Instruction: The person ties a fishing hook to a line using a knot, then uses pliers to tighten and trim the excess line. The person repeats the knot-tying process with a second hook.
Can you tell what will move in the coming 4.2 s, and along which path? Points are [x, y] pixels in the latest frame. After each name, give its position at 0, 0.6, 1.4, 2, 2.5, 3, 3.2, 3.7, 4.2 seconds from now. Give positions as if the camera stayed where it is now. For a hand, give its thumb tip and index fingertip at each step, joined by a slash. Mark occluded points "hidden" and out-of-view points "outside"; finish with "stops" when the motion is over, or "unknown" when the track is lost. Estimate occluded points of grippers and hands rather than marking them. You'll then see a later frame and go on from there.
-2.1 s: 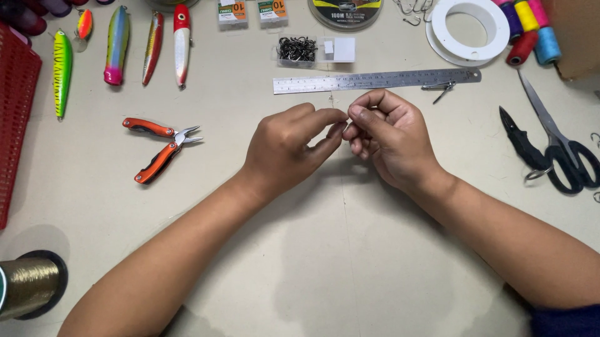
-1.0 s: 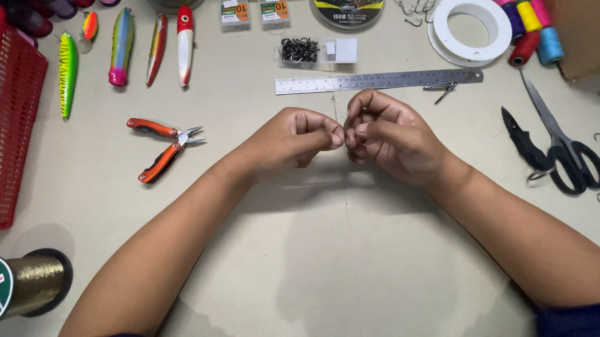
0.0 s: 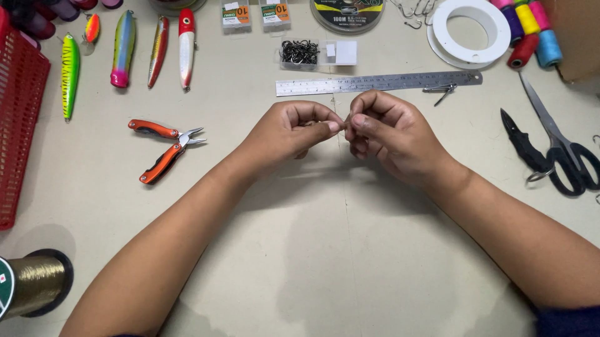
clear fishing line: [343, 128] [340, 116] [344, 124] [346, 130] [345, 129] [334, 131] stops
left hand: [336, 128]/[342, 127] [330, 123]/[334, 122] [330, 130]/[336, 131] [335, 133]/[340, 135] [330, 131]/[336, 131] [327, 129]/[331, 129] [325, 130]/[329, 131] [320, 122]/[322, 123] [321, 127]/[326, 126]
right hand: [356, 119]/[350, 118] [361, 106]/[360, 106] [362, 113]/[369, 88] [364, 123]/[364, 91] [369, 126]/[356, 100] [341, 135]/[337, 132] [341, 136]/[336, 131] [348, 132]/[337, 112] [342, 127]/[340, 126]

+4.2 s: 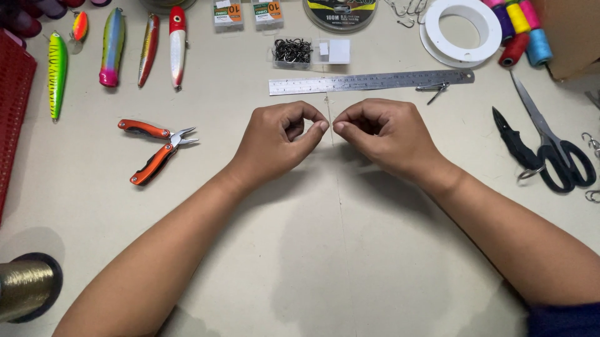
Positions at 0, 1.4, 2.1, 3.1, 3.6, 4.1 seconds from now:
left hand: [318, 126]/[323, 124] [315, 118]/[333, 104] [318, 114]/[332, 123] [316, 100]/[299, 132] [314, 104]/[301, 135] [313, 106]/[302, 140]
right hand: [339, 126]/[337, 125] [345, 114]/[342, 115] [345, 114]/[342, 114] [340, 120]/[337, 120] [348, 116]/[343, 119] [352, 117]/[346, 120]

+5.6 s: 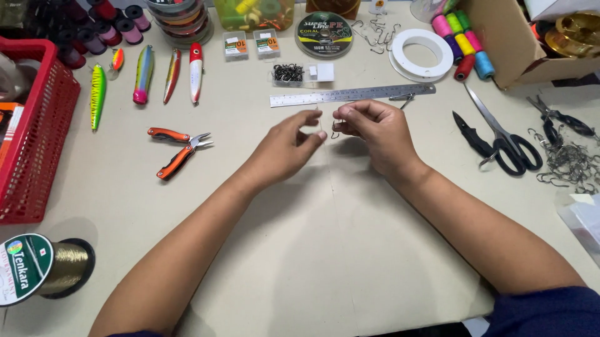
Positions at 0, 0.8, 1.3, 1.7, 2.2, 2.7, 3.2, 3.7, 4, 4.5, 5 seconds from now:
clear fishing line: [326, 120] [289, 137] [330, 139] [324, 135] [318, 122] [311, 119] [301, 121] [311, 119] [309, 115] [310, 117] [315, 120]
small dark fishing hook: [335, 133] hidden hidden hidden hidden [327, 151] [323, 141] [330, 133] [334, 129] [324, 134] [332, 130]
small dark fishing hook: hidden [358, 175] [361, 163] [356, 162] [351, 159] [344, 155] hidden hidden hidden hidden hidden
left hand: [319, 137]/[320, 112] [233, 125]/[243, 131] [232, 156]/[238, 128] [314, 138]/[304, 136] [305, 124]/[314, 134] [290, 120]/[295, 122] [289, 115]/[294, 117] [289, 112]/[296, 115] [285, 112]/[290, 116] [286, 116]/[291, 118] [288, 120]/[290, 119]
right hand: [341, 111]/[339, 109] [339, 146]/[334, 143] [344, 141]/[340, 141] [333, 137]/[329, 136] [335, 127]/[328, 124] [333, 134]/[330, 120] [312, 141]/[306, 134] [330, 132]/[325, 130] [339, 127]/[330, 115] [333, 127]/[334, 123] [339, 124]/[336, 128]

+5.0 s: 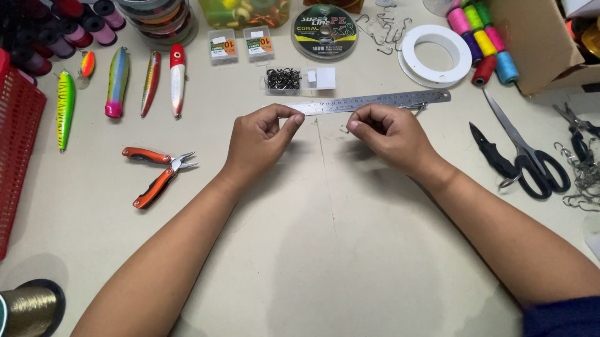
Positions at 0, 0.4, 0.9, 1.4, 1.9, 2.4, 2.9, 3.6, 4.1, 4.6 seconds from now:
clear fishing line: [325, 118] [329, 126] [314, 122] [313, 127] [315, 128] [316, 120] [311, 124] [310, 124] [322, 115] [320, 116]
small dark fishing hook: [344, 129] [347, 137] [325, 148] [326, 148] [322, 153] [336, 128] [320, 146] [325, 148] [342, 112] [335, 154]
left hand: [295, 119]/[298, 117] [306, 130]/[307, 126] [296, 112]/[296, 111] [295, 111]/[296, 111] [298, 111]/[299, 112] [292, 109]/[292, 110] [291, 106]/[291, 107] [291, 107]/[294, 108] [303, 117]/[303, 120] [301, 120]/[304, 118]
right hand: [353, 123]/[349, 128] [356, 122]/[348, 123] [344, 138]/[333, 124] [333, 150]/[319, 137] [330, 156]/[323, 152] [342, 131]/[336, 126] [338, 140]/[329, 138] [338, 138]/[329, 144] [349, 117]/[345, 113] [337, 129]/[334, 115]

